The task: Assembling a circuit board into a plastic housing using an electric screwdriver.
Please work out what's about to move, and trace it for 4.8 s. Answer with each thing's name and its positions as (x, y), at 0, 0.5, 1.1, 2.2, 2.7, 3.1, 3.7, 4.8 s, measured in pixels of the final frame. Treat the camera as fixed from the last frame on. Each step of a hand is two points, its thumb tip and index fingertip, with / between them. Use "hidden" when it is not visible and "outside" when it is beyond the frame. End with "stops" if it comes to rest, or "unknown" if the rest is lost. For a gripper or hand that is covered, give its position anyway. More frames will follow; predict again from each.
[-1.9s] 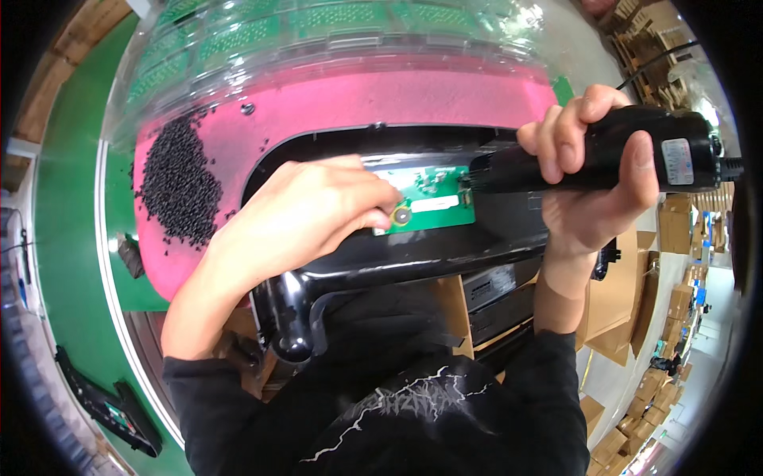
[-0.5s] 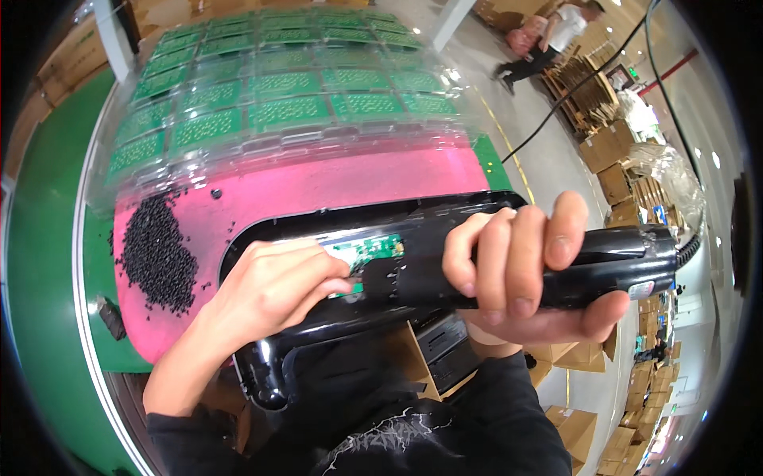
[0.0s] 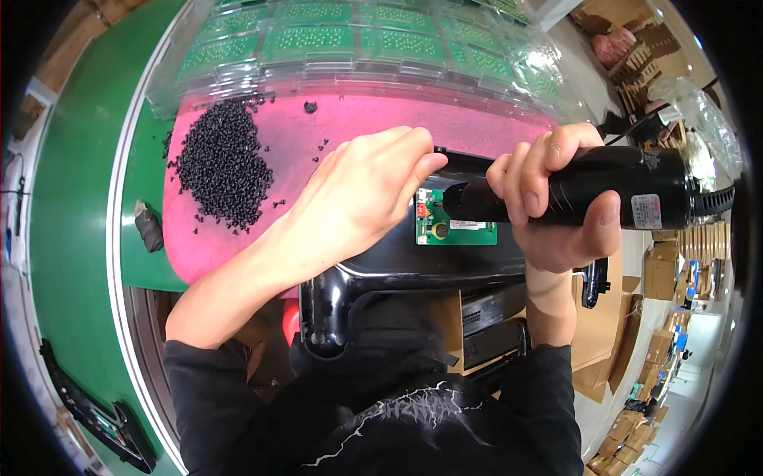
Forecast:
black electric screwdriver: (578, 190) (558, 152) (579, 233) (546, 225) (566, 251) (581, 261) (603, 230) (599, 232)
left hand: (429, 164)/(417, 158) (413, 196)/(403, 189) (432, 229)/(435, 210) (418, 201)/(417, 189) (422, 229)/(414, 213) (441, 237)/(445, 224) (395, 174)/(430, 107) (390, 143)/(407, 99)
right hand: (631, 203)/(547, 152) (567, 159)/(496, 125) (685, 291)/(641, 208) (611, 312)/(536, 203) (666, 334)/(626, 223) (679, 345)/(669, 251) (661, 264)/(610, 195) (647, 291)/(595, 206)

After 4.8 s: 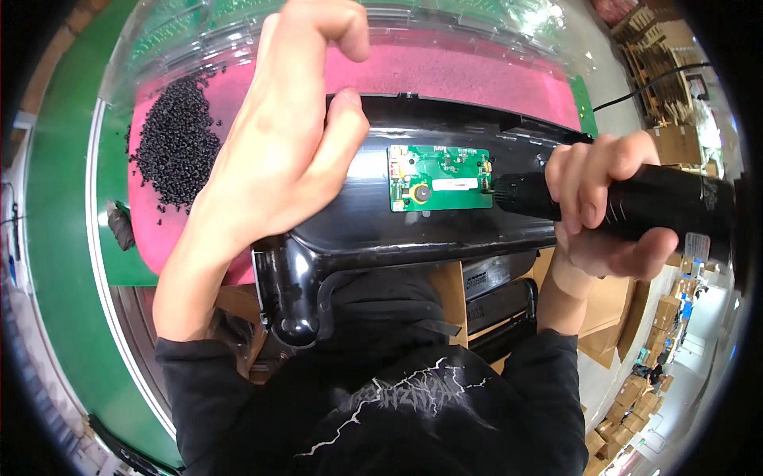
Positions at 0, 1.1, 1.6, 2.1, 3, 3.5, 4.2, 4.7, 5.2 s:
black electric screwdriver: (620, 202) (546, 72) stops
black plastic housing: (423, 196) (444, 207) (474, 186) (490, 195) (372, 66) (59, 331) (61, 372) stops
green circuit board: (441, 178) (453, 199) (452, 178) (432, 203) (217, 296) (121, 348) (61, 384) stops
black plastic housing: hidden hidden hidden hidden hidden (659, 426) (495, 263) (491, 255) (504, 296)
left hand: (342, 95)/(349, 38) (367, 136)/(385, 95) (351, 123)/(354, 104) (339, 149)/(347, 119) (147, 337)/(115, 304) (95, 372)/(88, 350) (79, 255)/(63, 228) (381, 220)/(389, 203) (394, 194)/(396, 184)
right hand: (676, 288)/(616, 168) (661, 127)/(650, 91) unknown

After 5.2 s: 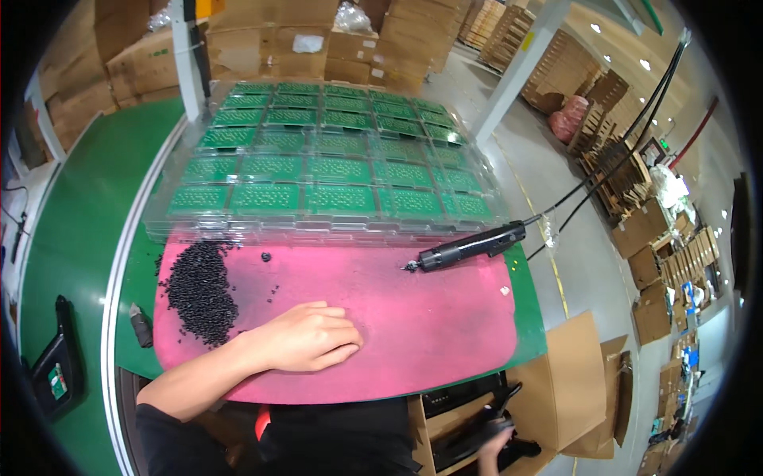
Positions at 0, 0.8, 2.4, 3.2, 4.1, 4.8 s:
black electric screwdriver: (470, 246) (470, 246) (470, 246) (470, 246) (470, 246) (475, 227)
black plastic housing: (475, 431) (439, 358) (395, 351) stops
green circuit board: hidden hidden (382, 362) (383, 343) (377, 340) (380, 337)
left hand: (351, 352)/(353, 345) (344, 330)/(350, 304) (342, 376)/(358, 327) (339, 372)/(357, 321) (356, 359)/(363, 310) (275, 291)/(278, 281)
right hand: (512, 423)/(498, 421) (367, 410)/(344, 399) (422, 396)/(433, 339) (416, 368)/(420, 320) (429, 370)/(431, 312) (500, 219)/(526, 207)

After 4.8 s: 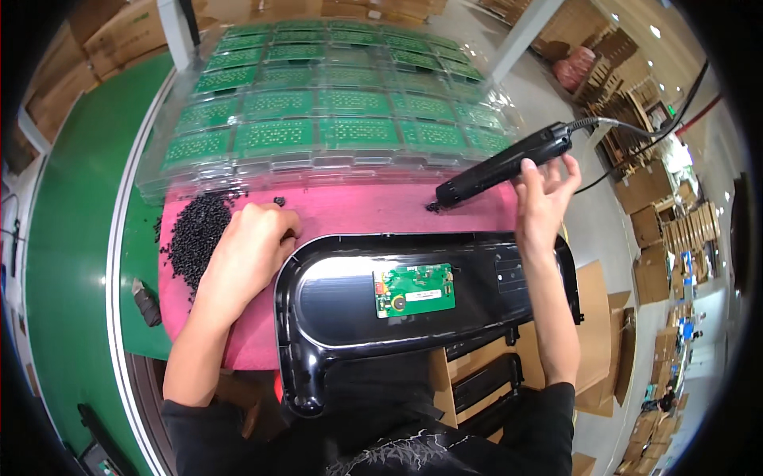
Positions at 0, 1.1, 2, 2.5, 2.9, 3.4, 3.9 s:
black electric screwdriver: (503, 167) (511, 321) (549, 255) (546, 246) (529, 308) (509, 299) (510, 304)
left hand: (291, 242)/(294, 230) (377, 296)/(382, 281) (351, 300)/(374, 279) (349, 307)/(386, 286) (383, 311)/(395, 280) (391, 315)/(395, 287) (388, 324)/(394, 293)
right hand: (532, 160)/(557, 149) (589, 414)/(563, 324) (562, 260)/(525, 233) (527, 260)/(512, 227) (619, 361)/(584, 301) (618, 309)/(575, 271) (625, 326)/(575, 284)

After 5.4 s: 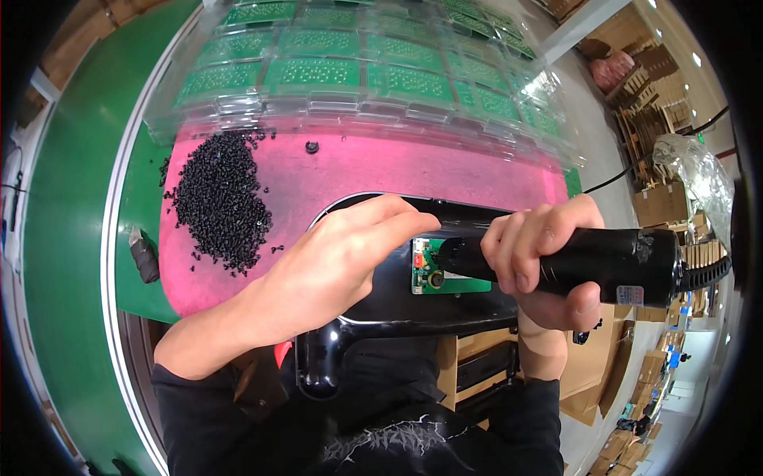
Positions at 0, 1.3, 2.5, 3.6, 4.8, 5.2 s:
black electric screwdriver: (566, 262) (578, 316) (585, 328) (563, 303) (582, 337) (605, 290)
left hand: (382, 245)/(428, 223) (411, 253)/(438, 224) (420, 284)/(436, 269) (412, 260)/(395, 259) (418, 309)/(424, 280) (369, 263)/(378, 242)
right hand: (599, 294)/(552, 228) (660, 396)/(641, 322) (667, 398)/(657, 336) (608, 346)/(550, 272) (644, 417)/(620, 338) (644, 310)/(603, 259)

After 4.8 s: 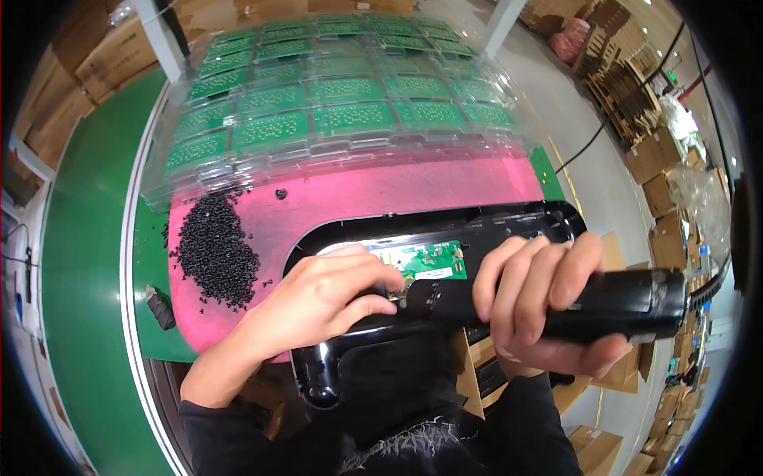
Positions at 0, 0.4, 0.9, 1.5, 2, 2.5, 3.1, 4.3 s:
black electric screwdriver: (554, 303) (582, 253) (571, 252) (501, 161) stops
black plastic housing: (429, 274) (434, 278) (433, 275) (433, 285) (428, 196) (86, 325) (89, 391) (89, 391)
green circuit board: (423, 264) (430, 267) (426, 267) (398, 289) (304, 303) (83, 344) (94, 400) (94, 400)
black plastic housing: hidden hidden hidden (495, 321) (495, 321) (487, 302) (528, 324) (420, 287)
left hand: (393, 311)/(392, 285) (340, 279)/(337, 258) (332, 247)/(334, 213) (332, 261)/(320, 248) (213, 340)/(192, 313) (88, 391)/(86, 370) (108, 366)/(86, 357) (355, 240)/(339, 233)
right hand: (627, 370)/(568, 291) (609, 258)/(555, 222) (561, 268)/(519, 221) (565, 200)/(569, 175) (483, 336)/(494, 332) (424, 337)/(432, 336) (536, 334)/(529, 330) (435, 72)/(426, 47)

